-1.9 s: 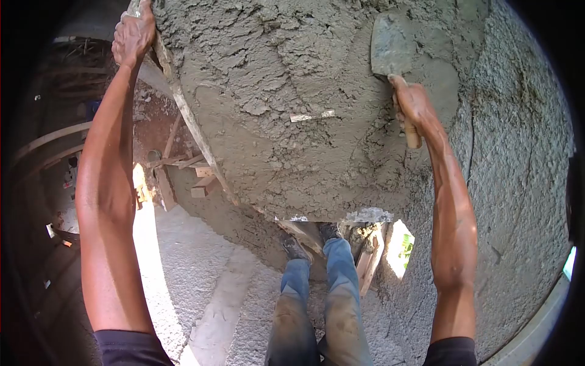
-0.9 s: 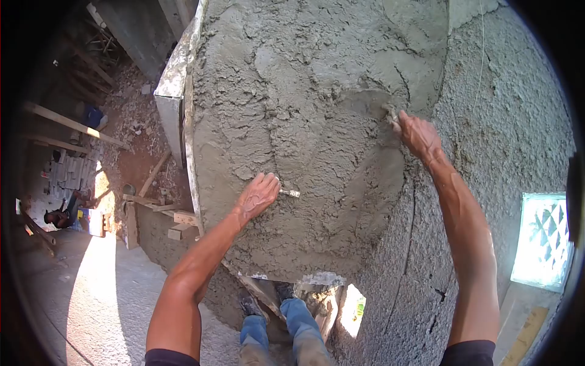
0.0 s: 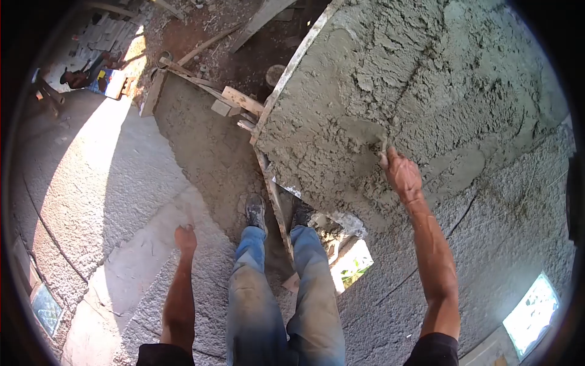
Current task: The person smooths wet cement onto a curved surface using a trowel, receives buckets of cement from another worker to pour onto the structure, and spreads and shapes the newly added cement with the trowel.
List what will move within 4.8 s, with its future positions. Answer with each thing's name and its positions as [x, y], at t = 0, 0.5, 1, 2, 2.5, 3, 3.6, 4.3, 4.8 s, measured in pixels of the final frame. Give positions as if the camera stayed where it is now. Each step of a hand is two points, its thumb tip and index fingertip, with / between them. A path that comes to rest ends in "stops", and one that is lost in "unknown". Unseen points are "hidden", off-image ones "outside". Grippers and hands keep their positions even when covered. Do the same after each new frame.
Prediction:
metal trowel with wooden handle: [375, 141] [491, 114] [358, 228] [248, 173] [365, 161] [337, 203] [347, 155] [376, 88] [292, 138]
small pale wooden stick: [190, 226] [157, 218] hidden hidden hidden hidden hidden hidden hidden
left hand: [190, 224]/[186, 229] [162, 224]/[165, 229] [255, 278]/[238, 271] [247, 274]/[240, 272] [248, 274]/[242, 274] [248, 272]/[241, 273] [246, 271]/[240, 271] [246, 271]/[241, 273] [249, 275]/[247, 276]
right hand: [384, 157]/[392, 155] [493, 124]/[482, 134] [360, 241]/[364, 250] [256, 195]/[266, 191] [360, 182]/[362, 190] [342, 214]/[351, 219] [353, 170]/[366, 171] [386, 111]/[405, 115] [290, 147]/[292, 167]

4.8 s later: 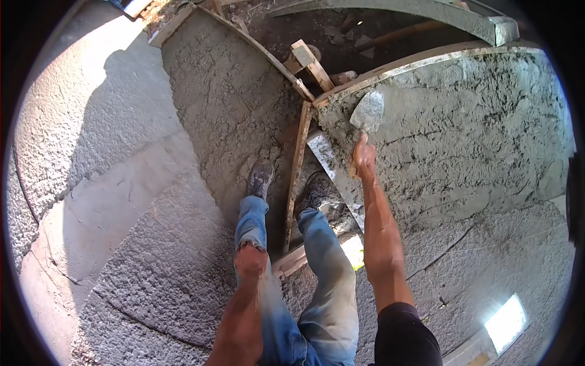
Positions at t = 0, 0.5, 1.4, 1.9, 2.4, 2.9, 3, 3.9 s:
metal trowel with wooden handle: [367, 121] [321, 156] [371, 115] [331, 164] [449, 104] [427, 106] [408, 112] [439, 103]
right hand: [361, 129]/[352, 147] [327, 175]/[336, 176] [370, 126]/[361, 144] [338, 179]/[345, 181] [449, 124]/[452, 132] [428, 118]/[421, 137] [410, 123]/[404, 144] [447, 113]/[453, 126]

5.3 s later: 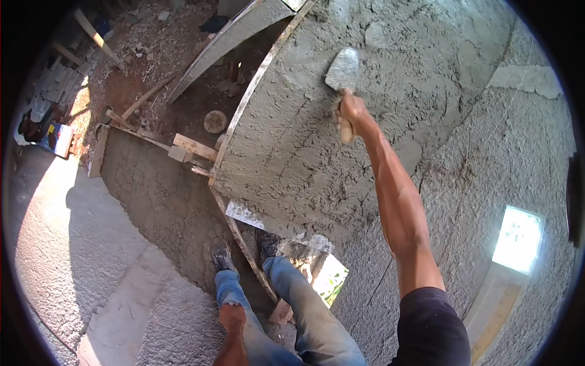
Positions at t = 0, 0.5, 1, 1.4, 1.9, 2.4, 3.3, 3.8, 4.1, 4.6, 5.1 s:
metal trowel with wooden handle: [343, 80] [401, 131] [431, 118] [424, 103] [430, 72] [456, 85] [382, 152] [376, 206] [280, 176] [316, 238] [251, 215]
left hand: [237, 305]/[230, 309] [233, 304]/[228, 310] [233, 302]/[227, 307] [237, 299]/[229, 302] [234, 294]/[224, 295] [248, 308]/[240, 311] [242, 303]/[235, 307] [243, 306]/[235, 309] [244, 306]/[234, 306] stops
right hand: [344, 91]/[338, 109] [397, 130]/[390, 134] [430, 127]/[423, 143] [435, 100]/[434, 100] [433, 84]/[428, 98] [459, 95]/[459, 110] [377, 151]/[367, 159] [371, 211]/[361, 218] [284, 187]/[276, 202] [331, 234]/[320, 235] [259, 226]/[265, 231]

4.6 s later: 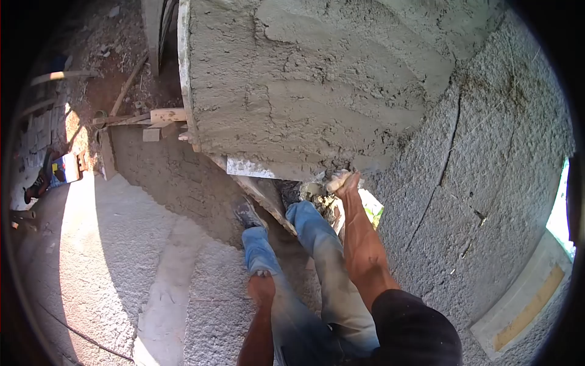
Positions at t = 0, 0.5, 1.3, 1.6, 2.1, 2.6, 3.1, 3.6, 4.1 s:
metal trowel with wooden handle: [339, 176] [252, 170] [357, 181] [364, 175] [394, 170] [370, 184] [390, 114] [426, 64] [464, 69]
right hand: [356, 168]/[343, 171] [264, 180]/[275, 182] [361, 183]/[353, 184] [367, 175]/[358, 177] [387, 180]/[389, 183] [366, 193]/[363, 200] [389, 123]/[376, 131] [438, 71]/[433, 61] [464, 73]/[457, 80]

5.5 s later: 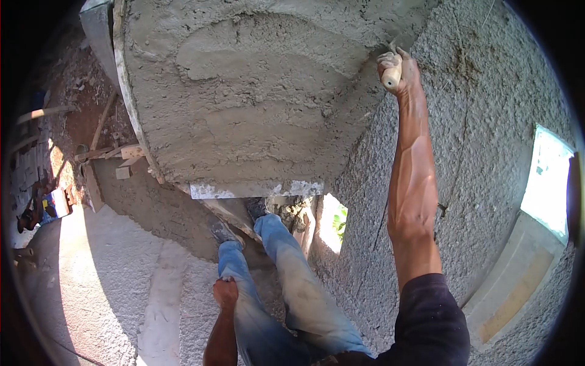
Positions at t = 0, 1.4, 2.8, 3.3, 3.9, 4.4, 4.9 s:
metal trowel with wooden handle: [389, 60] [378, 116] [258, 52] outside outside outside [175, 8]
right hand: [398, 49]/[398, 55] [378, 107]/[373, 108] [262, 66]/[260, 92] outside outside outside outside

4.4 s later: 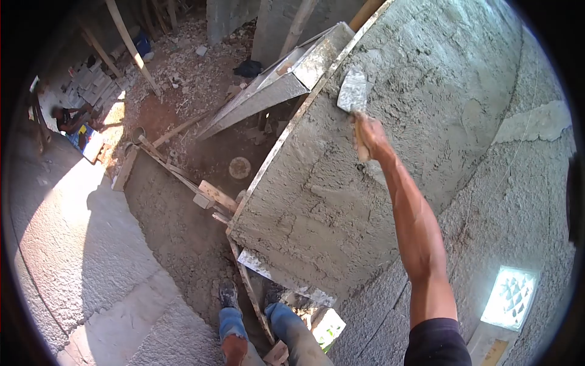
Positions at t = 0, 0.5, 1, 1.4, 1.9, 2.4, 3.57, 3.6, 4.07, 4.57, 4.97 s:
metal trowel with wooden handle: [354, 101] [338, 142] [348, 113] [297, 252] [288, 269] [378, 169] [458, 137] [454, 149] [365, 124] [325, 358] [332, 363]
left hand: [246, 337]/[239, 341] [244, 334]/[238, 338] [244, 340]/[239, 344] [241, 338]/[237, 342] [235, 338]/[232, 342] [236, 339]/[233, 344] [240, 338]/[234, 340] [239, 338]/[233, 340] [232, 328]/[223, 328] outside/[172, 356] unknown
right hand: [358, 114]/[353, 126] [355, 152]/[360, 146] [352, 126]/[348, 132] [297, 254]/[304, 253] [294, 277]/[301, 273] [382, 163]/[385, 170] [453, 142]/[444, 150] [454, 149]/[442, 154] [370, 160]/[374, 164] outside outside

